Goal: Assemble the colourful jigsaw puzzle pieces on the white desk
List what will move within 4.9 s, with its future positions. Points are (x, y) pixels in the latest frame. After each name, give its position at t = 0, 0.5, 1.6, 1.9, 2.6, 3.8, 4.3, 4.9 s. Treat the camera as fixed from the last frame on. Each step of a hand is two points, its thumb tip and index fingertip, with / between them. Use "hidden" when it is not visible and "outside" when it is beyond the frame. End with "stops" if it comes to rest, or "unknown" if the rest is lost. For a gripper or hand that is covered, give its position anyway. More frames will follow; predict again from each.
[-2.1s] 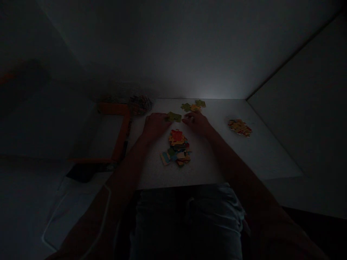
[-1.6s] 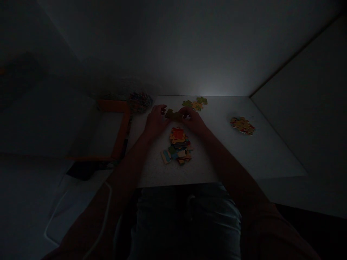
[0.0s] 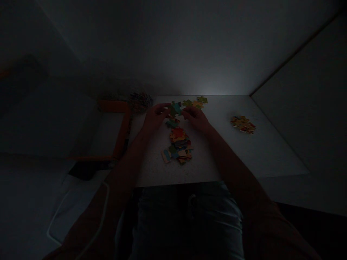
yellow puzzle piece: (197, 105) (197, 105) (195, 107) (193, 106) (181, 106) (171, 126) stops
light green knobbed puzzle piece: (202, 100) (202, 100) (202, 100) (202, 100) (202, 100) (202, 100) (200, 100) (186, 108)
green puzzle piece: (187, 103) (187, 103) (187, 103) (185, 104) hidden (179, 127) stops
green and teal puzzle piece: (176, 109) (178, 113) (173, 123) (173, 123) (173, 123) hidden hidden hidden
left hand: (171, 108)/(171, 105) (162, 103)/(166, 106) (165, 106)/(167, 108) (162, 103)/(166, 107) (154, 99)/(165, 106) (158, 99)/(162, 104) (171, 110)/(170, 113) (167, 107)/(170, 111)
right hand: (182, 114)/(182, 114) (184, 115)/(183, 117) (193, 111)/(200, 102) (192, 111)/(199, 98) (180, 119)/(186, 98) (192, 127)/(185, 122) (201, 104)/(207, 99) (194, 109)/(196, 101)

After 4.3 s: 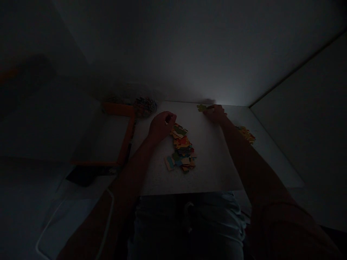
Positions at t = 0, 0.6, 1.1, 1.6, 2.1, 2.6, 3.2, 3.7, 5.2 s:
red-orange puzzle piece: (183, 142) (183, 142) (183, 142) (183, 142) (183, 142) (183, 142) (183, 142) (185, 158) (202, 161)
yellow puzzle piece: (177, 134) (177, 134) (177, 134) hidden hidden hidden hidden (163, 156) (145, 150)
light green knobbed puzzle piece: (202, 108) (189, 115) (188, 116) (180, 132) hidden hidden hidden hidden hidden
blue and cream puzzle piece: (170, 163) (170, 163) (170, 163) (170, 163) (170, 163) (175, 159) hidden hidden (244, 154)
orange and green puzzle piece: hidden hidden hidden hidden hidden hidden (228, 152) hidden (219, 127)
left hand: (177, 117)/(175, 120) (174, 114)/(175, 118) (172, 113)/(174, 117) (179, 120)/(178, 120) (187, 138)/(189, 130) (175, 129)/(174, 120) (174, 172)/(165, 149) (186, 191)/(187, 168) (204, 147)/(196, 127)
right hand: (203, 112)/(209, 108) (197, 117)/(199, 109) (188, 118)/(192, 113) (197, 163)/(193, 152) (239, 142)/(245, 130) (180, 176)/(179, 154) (208, 166)/(207, 148) unknown

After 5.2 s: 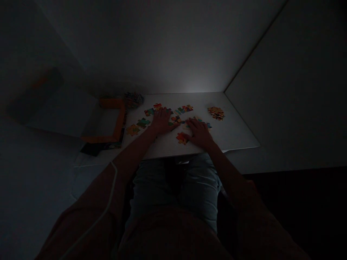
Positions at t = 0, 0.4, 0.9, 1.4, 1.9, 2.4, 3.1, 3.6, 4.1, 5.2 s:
red-orange puzzle piece: (182, 138) (183, 137) (182, 139) (179, 128) (176, 124) (177, 129) (178, 131) (179, 133) (189, 128) (190, 127)
red-orange striped puzzle piece: (158, 107) (159, 96) stops
yellow puzzle piece: (133, 130) (133, 130) hidden hidden hidden (140, 111) stops
green puzzle piece: (168, 130) (168, 130) (168, 130) (168, 124) (165, 121) stops
blue and cream puzzle piece: (207, 126) hidden hidden hidden (193, 110) stops
orange and green puzzle piece: (188, 108) (188, 108) (188, 108) (183, 102) (183, 98) stops
multicoloured puzzle piece: (176, 120) (172, 116) (168, 111) stops
left hand: (178, 124)/(172, 111) (176, 128)/(175, 117) (161, 133)/(149, 119) (165, 123)/(158, 111) (162, 119)/(156, 107) (159, 120)/(157, 112) (156, 123)/(157, 115) (158, 127)/(161, 124) (155, 120)/(157, 117) (161, 120)/(163, 111)
right hand: (184, 135)/(186, 121) (186, 133)/(191, 119) (184, 134)/(188, 119) (177, 122)/(180, 109) (176, 119)/(181, 106) (178, 133)/(180, 123) (179, 136)/(182, 127) (181, 137)/(183, 129) (190, 131)/(191, 124) (192, 129)/(192, 123)

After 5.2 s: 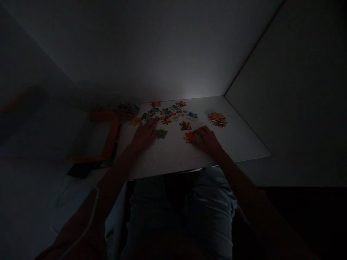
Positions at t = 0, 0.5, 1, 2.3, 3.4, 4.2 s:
red-orange puzzle piece: (190, 137) (190, 137) (189, 138) (189, 135) (190, 137) (186, 147)
red-orange striped puzzle piece: (156, 104) (156, 104) (156, 104) (155, 102) (160, 107) (172, 152)
light green knobbed puzzle piece: hidden hidden (144, 132) hidden (151, 129) (151, 129)
left hand: (157, 131)/(159, 121) (158, 140)/(158, 129) (156, 147)/(150, 133) (172, 102)/(167, 99) (163, 110)/(162, 106) (170, 161)/(171, 156)
right hand: (192, 140)/(192, 132) (192, 139)/(193, 132) (191, 141)/(192, 133) (191, 138)/(192, 132) (191, 140)/(192, 133) (186, 153)/(188, 142)

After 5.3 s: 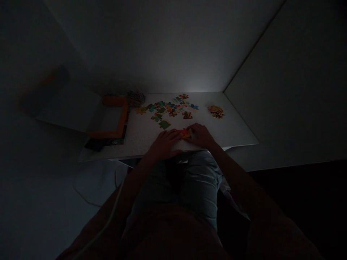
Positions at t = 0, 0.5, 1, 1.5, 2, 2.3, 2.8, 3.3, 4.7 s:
green puzzle piece: (164, 124) (164, 124) (164, 124) (164, 124) (164, 124) (161, 122) (154, 120) (155, 119) (160, 121)
left hand: (182, 152)/(187, 135) (182, 153)/(185, 139) (184, 154)/(186, 135) (184, 155)/(186, 135) (183, 150)/(181, 132) (168, 138)/(166, 126) (163, 133)/(158, 120) (165, 132)/(159, 119) (165, 132)/(162, 120)
right hand: (186, 139)/(187, 130) (186, 138)/(188, 130) (186, 138)/(187, 130) (186, 138)/(187, 130) (186, 138)/(185, 130) (195, 135)/(193, 129) (183, 113)/(184, 107) (178, 115)/(180, 107) (190, 105)/(192, 101)

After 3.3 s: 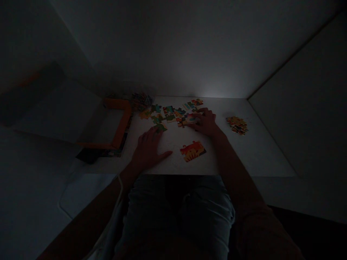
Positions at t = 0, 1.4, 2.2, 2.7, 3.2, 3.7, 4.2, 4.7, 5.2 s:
blue and cream puzzle piece: hidden (208, 112) hidden hidden hidden hidden hidden (195, 109) (195, 109)
left hand: (171, 150)/(165, 132) (172, 151)/(169, 134) (174, 152)/(174, 136) (172, 153)/(171, 136) stops
right hand: (189, 126)/(192, 115) (205, 114)/(207, 108) (200, 116)/(205, 110) (198, 116)/(201, 110) (199, 114)/(205, 112) (198, 113)/(205, 112) (200, 114)/(204, 107) (193, 121)/(197, 106) (193, 124)/(197, 106)

